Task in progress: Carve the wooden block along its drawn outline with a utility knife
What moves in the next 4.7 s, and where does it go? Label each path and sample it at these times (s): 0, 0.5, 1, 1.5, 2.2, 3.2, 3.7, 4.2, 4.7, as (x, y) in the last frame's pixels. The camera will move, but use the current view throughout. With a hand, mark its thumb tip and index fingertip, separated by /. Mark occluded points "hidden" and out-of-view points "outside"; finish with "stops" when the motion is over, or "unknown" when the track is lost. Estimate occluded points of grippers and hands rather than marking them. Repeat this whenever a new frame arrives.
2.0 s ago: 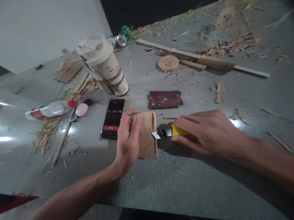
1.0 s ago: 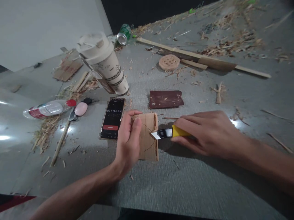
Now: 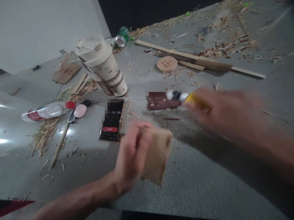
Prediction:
wooden block with drawn circle: (154, 154) (144, 137) (146, 142) (143, 138) (143, 137) (145, 140) stops
yellow utility knife: (191, 99) (174, 129) (191, 105) (179, 125) (175, 127) (177, 126) (188, 108) (180, 126) (179, 132)
left hand: (145, 129)/(149, 128) (136, 117)/(140, 116) (138, 121)/(143, 122) (138, 122)/(142, 123) (136, 116)/(140, 116) (139, 118)/(142, 118) (141, 120)/(145, 121) (142, 122)/(146, 123) (141, 117)/(145, 117)
right hand: (189, 105)/(198, 108) (170, 137)/(180, 132) (189, 108)/(199, 109) (178, 121)/(188, 119) (170, 133)/(181, 129) (172, 135)/(183, 130) (186, 109)/(195, 109) (178, 127)/(188, 123) (176, 140)/(185, 134)

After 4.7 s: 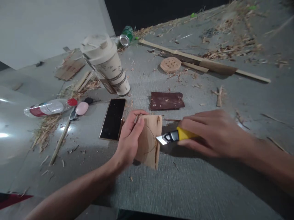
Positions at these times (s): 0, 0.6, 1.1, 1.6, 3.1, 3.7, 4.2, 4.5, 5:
wooden block with drawn circle: (147, 140) (147, 142) (147, 145) (146, 142) (162, 170) (145, 140) (144, 137) (144, 138) (142, 135)
yellow utility knife: (181, 134) (180, 140) (179, 142) (182, 131) (213, 91) (179, 140) (173, 150) (177, 137) (175, 152)
left hand: (143, 117)/(147, 117) (143, 115)/(149, 119) (142, 116)/(149, 121) (140, 115)/(147, 120) (152, 130)/(160, 133) (137, 115)/(145, 120) (135, 113)/(141, 120) (135, 114)/(143, 120) (134, 112)/(140, 117)
right hand: (178, 142)/(188, 136) (177, 149)/(186, 141) (175, 148)/(186, 142) (176, 139)/(187, 132) (201, 97)/(217, 105) (176, 149)/(183, 140) (171, 159)/(180, 150) (174, 144)/(183, 138) (172, 161)/(181, 153)

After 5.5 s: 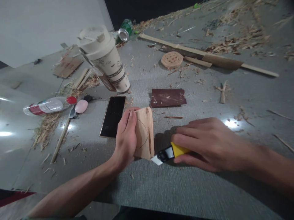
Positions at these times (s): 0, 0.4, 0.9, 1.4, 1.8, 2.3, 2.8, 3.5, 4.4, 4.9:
wooden block with drawn circle: (142, 133) (141, 133) (148, 144) (141, 131) (142, 131) (143, 132) (147, 137) (144, 134) (141, 129) (141, 131)
yellow utility knife: (175, 150) (175, 149) (196, 109) (178, 147) (176, 149) (177, 143) (182, 125) (177, 148) (179, 138) (175, 146)
left hand: (134, 109)/(141, 115) (133, 109)/(140, 115) (141, 115)/(149, 121) (132, 108)/(139, 114) (133, 108)/(140, 114) (134, 109)/(141, 114) (141, 112)/(147, 117) (137, 112)/(144, 116) (132, 108)/(139, 112) (133, 109)/(139, 114)
right hand: (174, 161)/(182, 150) (172, 159)/(181, 149) (189, 117)/(197, 116) (176, 157)/(185, 148) (174, 158)/(184, 149) (173, 151)/(183, 143) (178, 133)/(189, 128) (175, 157)/(185, 149) (175, 146)/(184, 140) (172, 154)/(185, 148)

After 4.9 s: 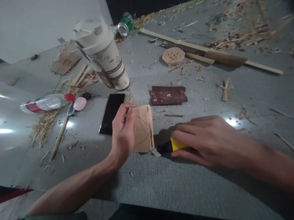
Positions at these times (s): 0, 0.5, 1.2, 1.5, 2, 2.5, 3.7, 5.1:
wooden block with drawn circle: (141, 129) (138, 125) (137, 125) (136, 123) (141, 130) (143, 118) (150, 126) (144, 120)
yellow utility knife: (175, 144) (174, 139) (174, 139) (175, 138) (178, 143) (179, 134) (216, 89) (181, 130)
left hand: (132, 107)/(138, 112) (126, 105)/(132, 109) (124, 105)/(131, 109) (126, 105)/(133, 110) (133, 108)/(140, 112) (141, 108)/(144, 105) (143, 114)/(149, 112) (137, 109)/(143, 104)
right hand: (172, 153)/(185, 147) (169, 146)/(183, 140) (169, 146)/(183, 140) (173, 138)/(186, 134) (175, 150)/(185, 142) (174, 143)/(185, 136) (200, 98)/(218, 100) (176, 136)/(188, 131)

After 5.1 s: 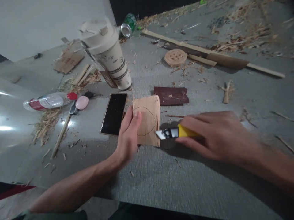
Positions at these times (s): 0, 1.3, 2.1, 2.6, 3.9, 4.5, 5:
wooden block with drawn circle: (146, 120) hidden (150, 125) (148, 123) hidden (147, 121) (147, 120)
right hand: (178, 136)/(189, 132) (173, 142)/(185, 136) (176, 143)/(188, 136) (181, 136)/(193, 130) (177, 139)/(189, 134) (175, 140)/(187, 136) (178, 138)/(191, 132)

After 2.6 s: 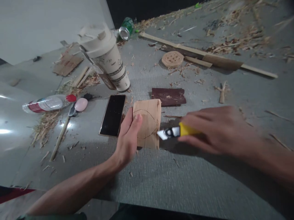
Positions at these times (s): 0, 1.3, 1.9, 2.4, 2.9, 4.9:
yellow utility knife: (183, 130) (178, 132) (178, 133) (181, 131) (192, 112) (183, 124)
right hand: (179, 136)/(190, 130) (175, 139)/(187, 134) (173, 140)/(185, 136) (175, 138)/(188, 132) (189, 118)/(198, 116) (179, 132)/(189, 127)

